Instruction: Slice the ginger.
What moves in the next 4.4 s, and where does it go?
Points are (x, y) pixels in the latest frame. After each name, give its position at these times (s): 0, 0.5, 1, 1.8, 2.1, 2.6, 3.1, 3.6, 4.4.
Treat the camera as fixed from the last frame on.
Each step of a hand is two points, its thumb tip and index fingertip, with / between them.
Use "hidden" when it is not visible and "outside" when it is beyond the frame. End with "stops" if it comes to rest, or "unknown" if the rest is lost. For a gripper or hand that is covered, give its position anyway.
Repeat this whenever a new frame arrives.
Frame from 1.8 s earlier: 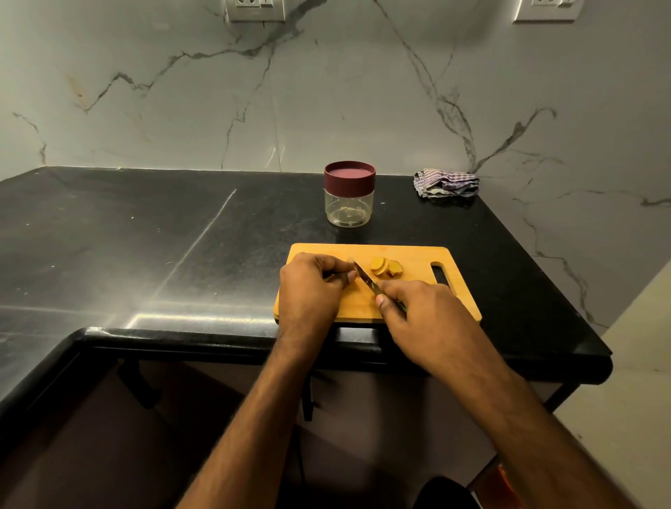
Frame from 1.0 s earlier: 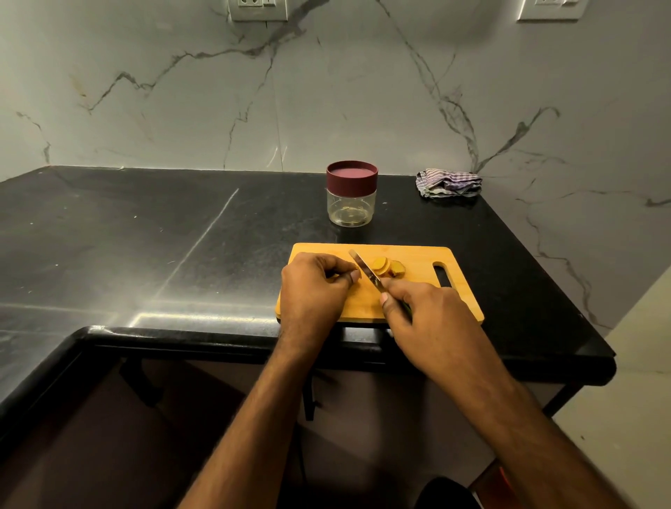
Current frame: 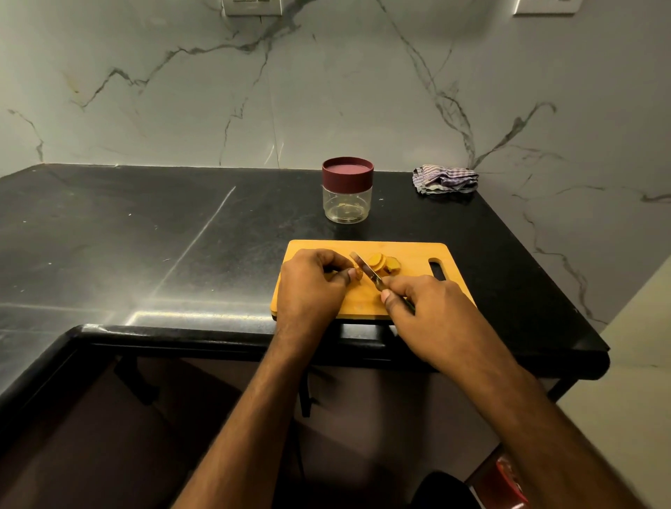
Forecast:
green-handled knife: (381, 284) (376, 287) (381, 289) (374, 287) (372, 284) (371, 287) (368, 278) (365, 285) (368, 278)
right hand: (382, 284)/(376, 266) (376, 286)/(370, 269) (381, 287)/(374, 272) (376, 288)/(371, 270) (371, 285)/(366, 275) (368, 289)/(364, 283) (367, 282)/(363, 280) (365, 291)/(359, 283) (370, 278)/(365, 276)

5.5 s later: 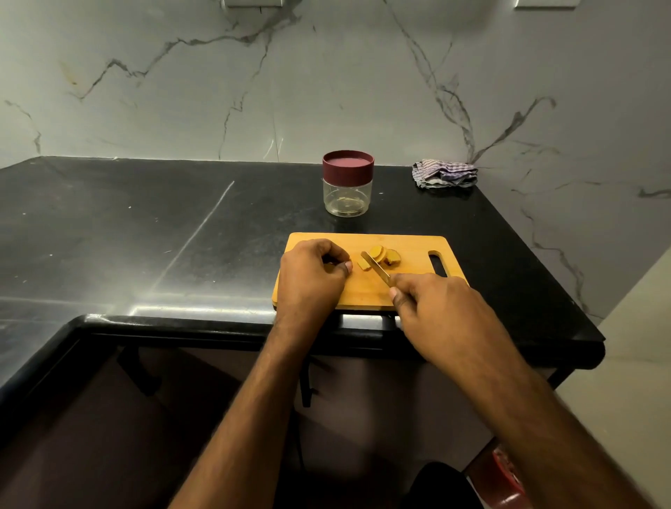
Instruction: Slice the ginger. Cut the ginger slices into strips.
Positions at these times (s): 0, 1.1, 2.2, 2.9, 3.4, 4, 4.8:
green-handled knife: (388, 280) (381, 260) (424, 230) (403, 245) (394, 249) (377, 254) (374, 278)
pile of ginger slices: (385, 256) (385, 256) (385, 254) (385, 253) (379, 253) (373, 245) (374, 244)
ginger slice: (364, 263) (364, 263) (364, 258) (361, 260) (349, 265) (339, 258) (343, 264)
left hand: (349, 260)/(347, 256) (349, 256)/(346, 257) (390, 261)/(373, 230) (373, 255)/(363, 225) (350, 262)/(346, 243) (343, 248)/(335, 253) (337, 239)/(335, 258)
right hand: (391, 283)/(385, 275) (385, 262)/(384, 247) (423, 238)/(428, 225) (397, 251)/(401, 244) (385, 256)/(383, 241) (379, 265)/(376, 227) (378, 276)/(371, 261)

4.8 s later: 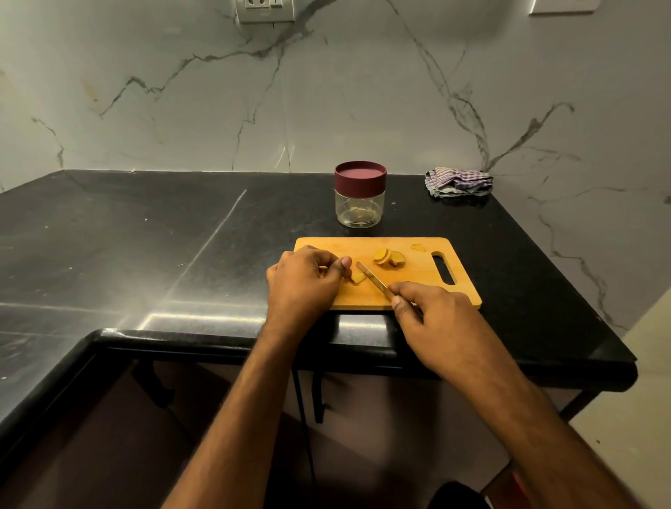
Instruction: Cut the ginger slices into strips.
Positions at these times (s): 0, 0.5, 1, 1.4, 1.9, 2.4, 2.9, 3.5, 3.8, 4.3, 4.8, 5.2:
green-handled knife: (388, 293) (396, 301) (374, 294) (380, 301) (374, 296) (386, 300) (391, 299) (391, 296) (380, 300) (375, 299) (371, 297) (385, 299)
left hand: (350, 252)/(348, 271) (360, 268)/(356, 262) (359, 271)/(356, 271) (360, 272)/(356, 274) (360, 273)/(356, 277) (360, 271)/(360, 257) (359, 273)/(355, 246) (358, 273)/(352, 261) (356, 274)/(354, 268) (358, 275)/(355, 276) (357, 275)/(357, 277) (357, 274)/(354, 261)
right hand: (392, 291)/(384, 275) (399, 298)/(391, 271) (379, 296)/(372, 270) (382, 298)/(375, 271) (377, 295)/(369, 271) (388, 303)/(381, 275) (394, 298)/(387, 272) (392, 296)/(386, 274) (383, 300)/(376, 278) (380, 301)/(373, 275) (377, 300)/(367, 277) (391, 301)/(385, 274)

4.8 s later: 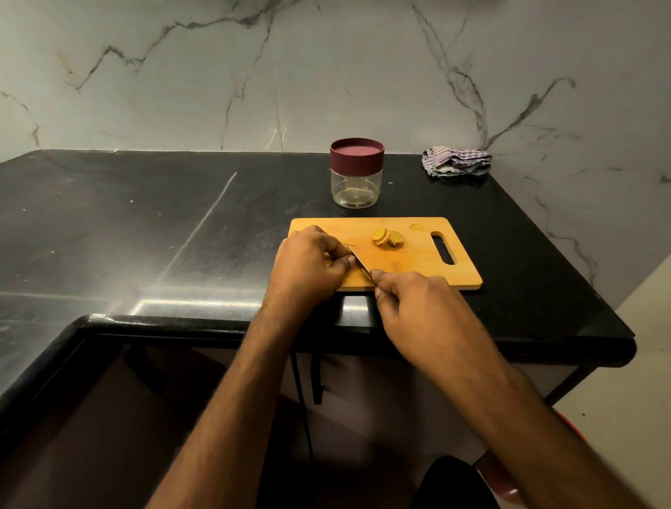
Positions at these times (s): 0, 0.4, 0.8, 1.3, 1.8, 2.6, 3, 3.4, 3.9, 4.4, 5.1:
green-handled knife: (371, 278) (386, 280) (386, 280) (375, 279) (384, 276) (370, 279) (379, 285) (389, 278) (386, 275) (374, 282) (380, 284)
left hand: (356, 256)/(357, 258) (356, 255)/(352, 242) (357, 257)/(375, 242) (357, 257)/(355, 257) (353, 256)/(349, 261) (355, 257)/(349, 265) (356, 256)/(352, 262) (357, 257)/(352, 258) (357, 256)/(349, 239) (355, 258)/(353, 262) (356, 256)/(352, 260)
right hand: (377, 281)/(367, 258) (393, 282)/(386, 254) (389, 282)/(384, 254) (379, 278)/(371, 254) (386, 275)/(379, 249) (374, 278)/(366, 256) (386, 287)/(377, 259) (390, 277)/(385, 254) (388, 277)/(382, 252) (378, 279)/(370, 256) (386, 289)/(380, 257)

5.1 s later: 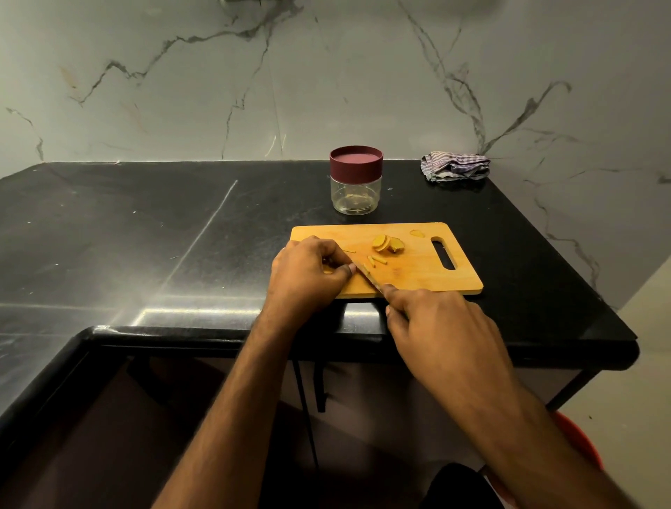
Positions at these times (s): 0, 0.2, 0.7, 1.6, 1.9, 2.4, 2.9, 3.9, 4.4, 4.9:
green-handled knife: (381, 291) (387, 287) (381, 286) (364, 276) (378, 288) (387, 284) (378, 284) (374, 287) (374, 287) (366, 279)
left hand: (356, 263)/(352, 267) (357, 262)/(357, 251) (357, 264)/(350, 250) (353, 264)/(354, 270) (354, 262)/(354, 267) (356, 261)/(374, 255) (348, 260)/(351, 258) stops
right hand: (387, 296)/(380, 264) (391, 290)/(387, 259) (382, 282)/(375, 258) (368, 277)/(358, 253) (386, 296)/(374, 267) (390, 292)/(381, 261) (381, 284)/(372, 257) (374, 286)/(365, 258) (374, 284)/(365, 258) (367, 282)/(357, 256)

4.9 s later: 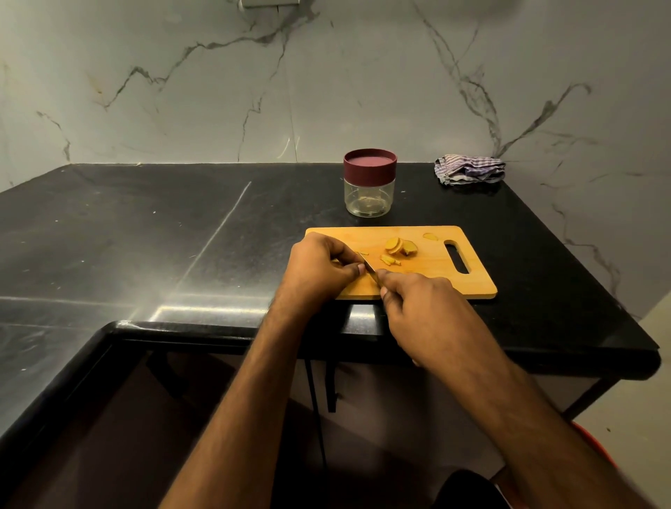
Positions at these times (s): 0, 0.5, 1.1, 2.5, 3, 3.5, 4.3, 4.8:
green-handled knife: (379, 281) (397, 293) (407, 283) (394, 266) (415, 252) (428, 253) (424, 253) (416, 279)
ginger slice: (363, 267) (364, 267) (360, 264) (345, 266) (342, 258) hidden hidden hidden
ginger slice: hidden hidden hidden hidden hidden (394, 245) (383, 250) (379, 269)
left hand: (363, 266)/(364, 265) (362, 264)/(364, 263) (354, 255)/(367, 254) (368, 263)/(344, 219) (364, 258)/(350, 225) (393, 236)/(392, 212) (381, 226)/(384, 215) (375, 254)/(376, 244)
right hand: (380, 284)/(370, 258) (401, 301)/(393, 273) (410, 284)/(402, 261) (400, 266)/(390, 250) (422, 256)/(417, 238) (433, 254)/(431, 234) (429, 255)/(427, 235) (417, 280)/(412, 257)

